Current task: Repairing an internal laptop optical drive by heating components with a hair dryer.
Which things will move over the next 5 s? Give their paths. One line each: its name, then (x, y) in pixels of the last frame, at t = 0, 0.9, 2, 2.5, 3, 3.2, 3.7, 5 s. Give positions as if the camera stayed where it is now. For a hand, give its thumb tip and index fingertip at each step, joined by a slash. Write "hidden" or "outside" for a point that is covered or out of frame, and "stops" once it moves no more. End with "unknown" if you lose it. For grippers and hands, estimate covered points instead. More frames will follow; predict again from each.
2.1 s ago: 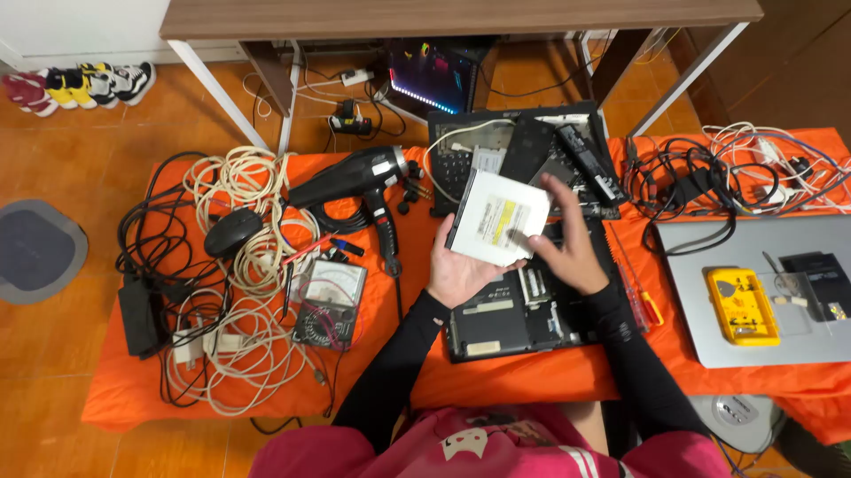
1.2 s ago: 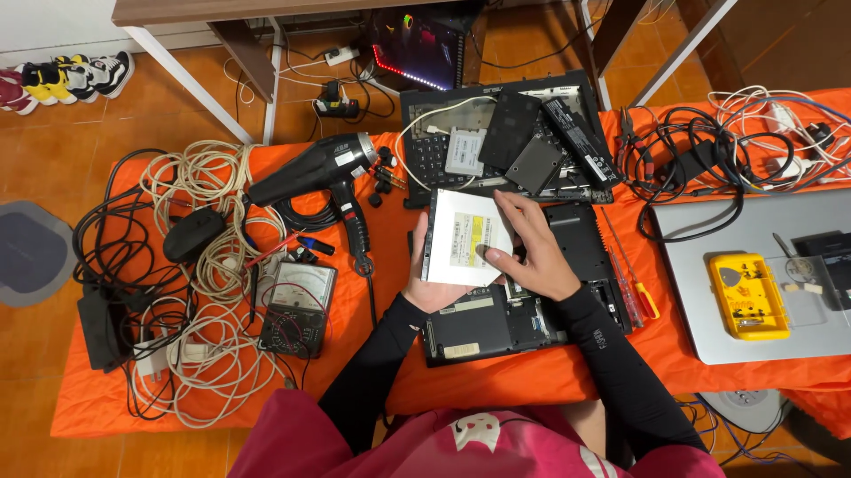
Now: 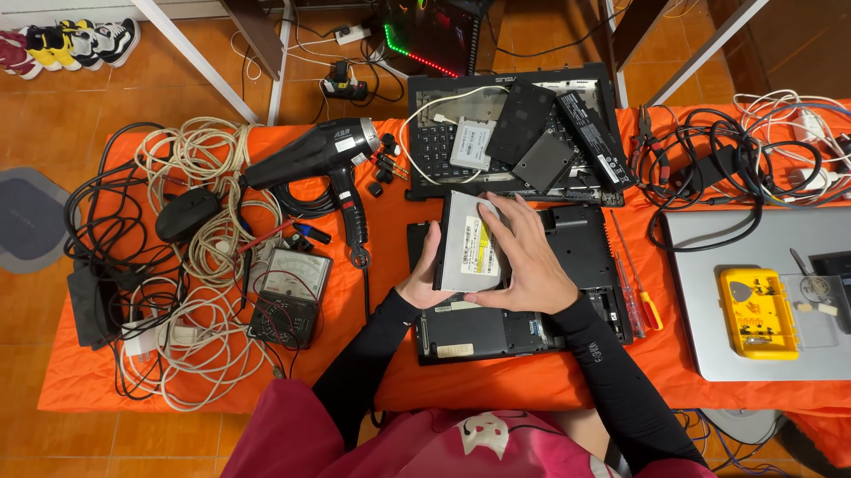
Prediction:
black optical drive mechanism: (468, 244) (470, 249) (470, 252) (462, 251) (443, 243) (454, 239) (459, 235) (500, 228)
silver metal drive cover: (473, 243) (473, 248) (474, 250) (474, 251) (476, 250) (498, 236) (575, 201) (591, 196)
left hand: (430, 221)/(481, 218) (434, 227)/(479, 223) (435, 230)/(481, 224) (425, 230)/(475, 196) (415, 221)/(466, 192) (415, 220)/(465, 196) (406, 212)/(466, 180) (414, 205)/(476, 187)
right hand: (465, 299)/(482, 204) (464, 302)/(478, 216) (468, 304)/(476, 222) (467, 304)/(478, 225) (468, 302)/(481, 224) (481, 300)/(502, 212) (629, 222)/(551, 169) (660, 207)/(561, 165)

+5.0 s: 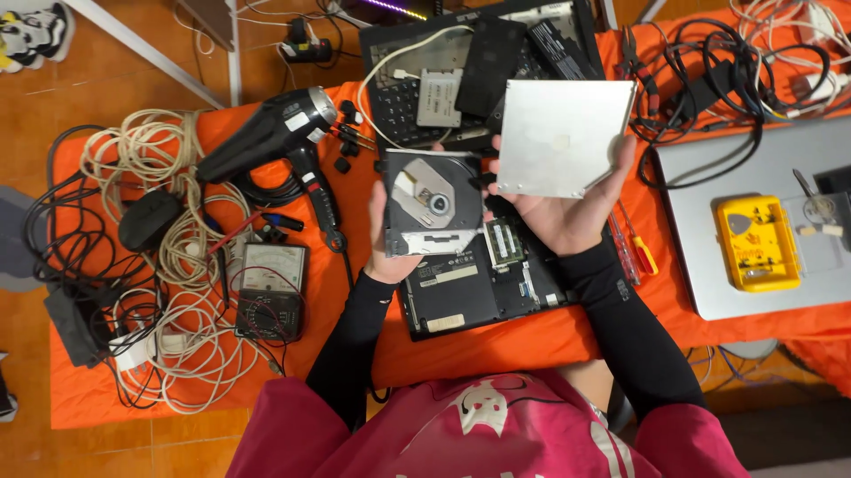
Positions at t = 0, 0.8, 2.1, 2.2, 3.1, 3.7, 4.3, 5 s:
black optical drive mechanism: (432, 202) (477, 251) (389, 350) stops
silver metal drive cover: (564, 138) (575, 143) (267, 282) (233, 289) (265, 257) (324, 231) (347, 209) (373, 213)
black hair dryer: (275, 133) (275, 133) (275, 133) (275, 133) (353, 117) (548, 259) (512, 258) (535, 245)
left hand: (373, 177)/(441, 147) (420, 217)/(415, 214) (230, 333)/(250, 286) (205, 341)/(219, 291) (252, 309)/(259, 265) (262, 295)/(308, 218) (296, 263)/(329, 207) (318, 255)/(358, 207)
right hand: (640, 141)/(529, 108) (654, 144)/(543, 111) (368, 192)/(370, 182) (358, 167)/(372, 139) (361, 202)/(380, 181) (522, 302)/(528, 309) (495, 285)/(498, 277) (508, 274)/(510, 276)

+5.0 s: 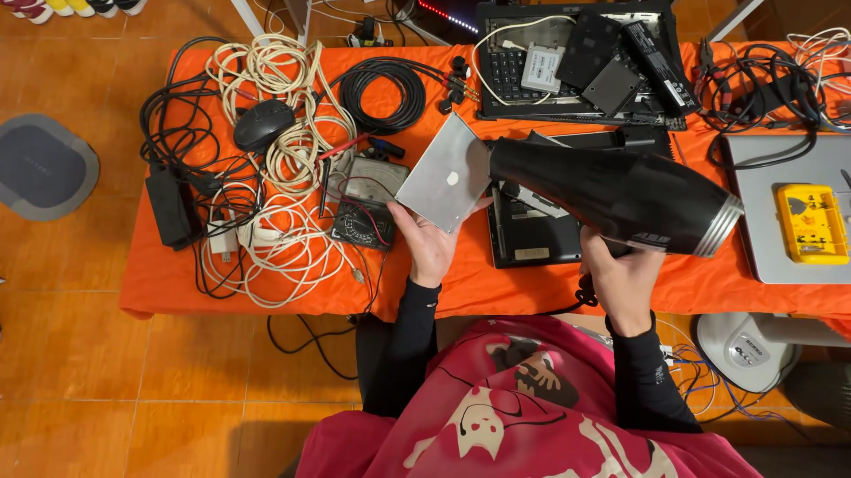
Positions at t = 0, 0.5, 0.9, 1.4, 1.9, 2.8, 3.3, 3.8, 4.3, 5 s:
silver metal drive cover: (448, 175) (456, 178) (463, 175) (460, 176) (463, 178) (445, 162) (435, 157) (424, 162) (437, 164) (453, 168)
black hair dryer: (622, 197) (627, 191) (638, 195) (629, 197) (622, 197) (574, 220) (562, 226) (565, 228) (596, 210) (614, 199)
left hand: (389, 204)/(432, 169) (405, 205)/(443, 176) (411, 202)/(443, 176) (412, 204)/(442, 179) (415, 208)/(446, 184) (404, 202)/(436, 175) (393, 198)/(429, 163) (397, 202)/(415, 160) (406, 196)/(426, 169) (418, 198)/(443, 172)
right hand: (585, 229)/(587, 231) (591, 225)/(591, 228) (595, 228)/(600, 225) (591, 231)/(593, 230) (585, 228)/(587, 228) (547, 250)/(546, 247) (541, 257)/(541, 253) (543, 258)/(545, 254) (565, 241)/(567, 241) (583, 233)/(585, 235)

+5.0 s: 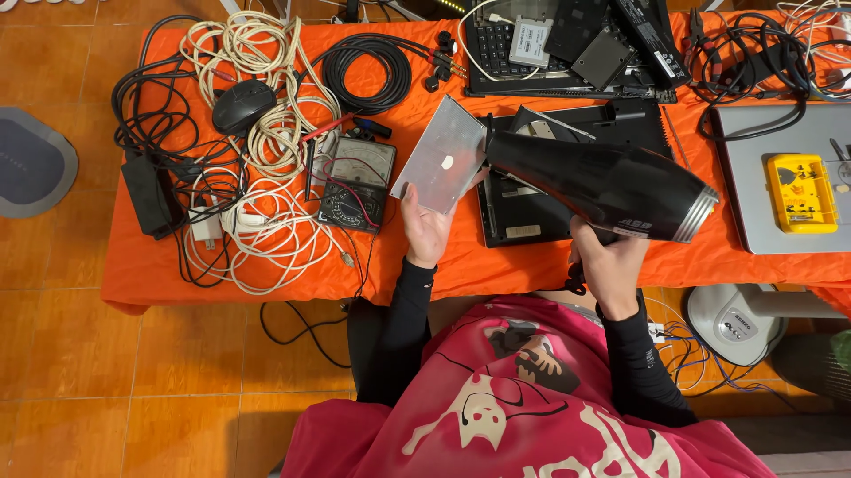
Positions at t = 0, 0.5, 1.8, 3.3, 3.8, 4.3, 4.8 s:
silver metal drive cover: (443, 157) (465, 163) (436, 153) (468, 161) (462, 159) (455, 154) (437, 151)
black hair dryer: (609, 185) (626, 184) (581, 201) (636, 189) (604, 211) (576, 227) (553, 228)
left hand: (408, 188)/(433, 161) (436, 189)/(458, 169) (406, 185)/(427, 160) (438, 206)/(457, 168) (431, 204)/(455, 174) (421, 201)/(463, 173) (401, 198)/(437, 166)
right hand: (578, 221)/(580, 222) (589, 220)/(592, 214) (556, 232)/(557, 227) (594, 224)/(592, 221) (573, 240)/(569, 237) (551, 256)/(545, 245) (540, 261)/(535, 250)

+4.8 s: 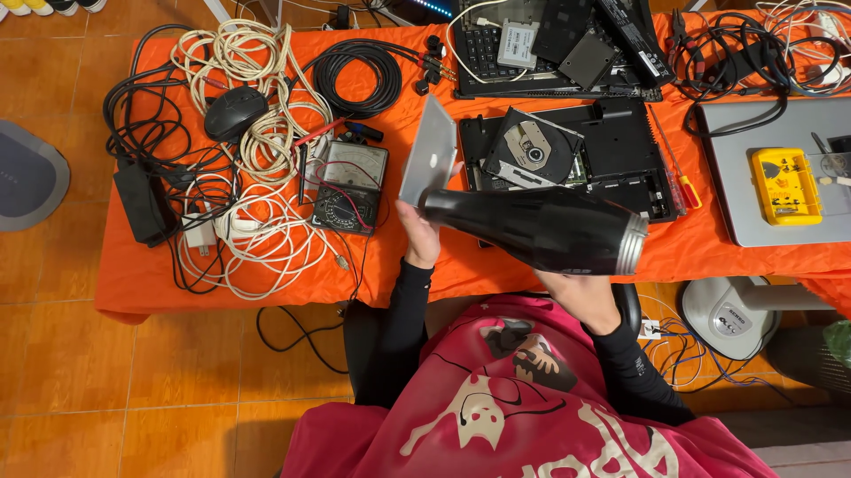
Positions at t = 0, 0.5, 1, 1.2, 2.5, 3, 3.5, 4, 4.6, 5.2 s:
black optical drive mechanism: (532, 150) (532, 150) (532, 150) (532, 150) (532, 150) (532, 150) (532, 150) (543, 85) (497, 83) (415, 44)
silver metal drive cover: (431, 155) (408, 159) (424, 164) (425, 162) (364, 142) (580, 26) (559, 79) (554, 53) stops
black hair dryer: (548, 230) (551, 220) (592, 173) (591, 159) (367, 72) stops
left hand: (396, 203)/(431, 170) (365, 210)/(397, 155) (394, 210)/(412, 173) (398, 203)/(418, 166) (351, 182)/(344, 162) (467, 176)/(446, 140) (486, 192)/(464, 154) (482, 186)/(462, 148) (480, 179)/(457, 147) (439, 170)/(417, 139)
right hand: (535, 263)/(531, 252) (535, 253)/(538, 233) (559, 210)/(567, 208) (559, 200)/(564, 198) (411, 57)/(397, 72) (604, 55)/(596, 56) (605, 84)/(600, 89) (517, 200)/(537, 112) (512, 198)/(535, 115) (459, 186)/(512, 83)

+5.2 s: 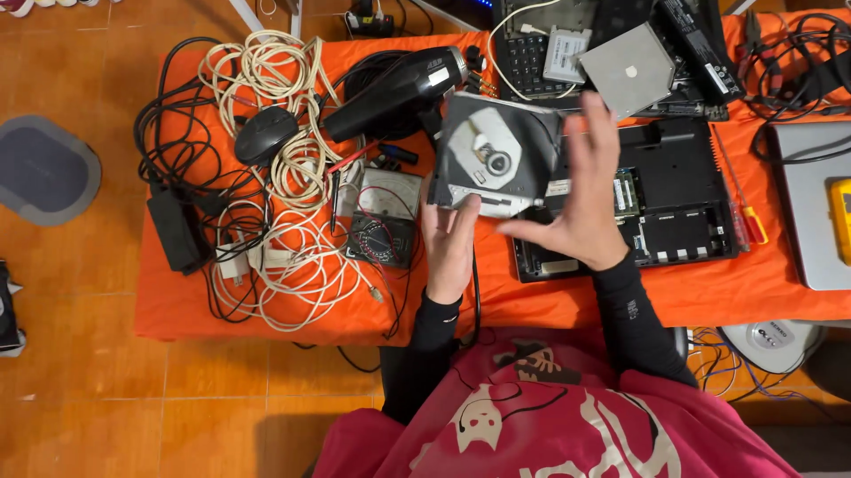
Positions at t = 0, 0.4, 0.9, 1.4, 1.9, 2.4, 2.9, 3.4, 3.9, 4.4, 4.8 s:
black optical drive mechanism: (493, 155) (498, 174) (497, 159) (500, 170) (481, 165) (477, 169) (482, 168) (485, 166) (485, 166) (478, 174) (476, 176)
left hand: (472, 204)/(447, 167) (497, 211)/(482, 177) (502, 203)/(496, 182) (488, 199)/(482, 189) (481, 194)/(466, 176) (479, 197)/(464, 176) (481, 204)/(471, 178) (480, 208)/(473, 181) (481, 212)/(472, 181) (480, 205)/(461, 175) (479, 204)/(462, 176)
right hand: (496, 226)/(564, 121) (538, 186)/(537, 164) (533, 190)/(530, 163) (530, 194)/(524, 175) (512, 200)/(521, 165) (510, 203)/(518, 169) (514, 201)/(522, 169) (518, 197)/(523, 171) (518, 198)/(524, 170) (512, 204)/(520, 175) (510, 206)/(519, 176)

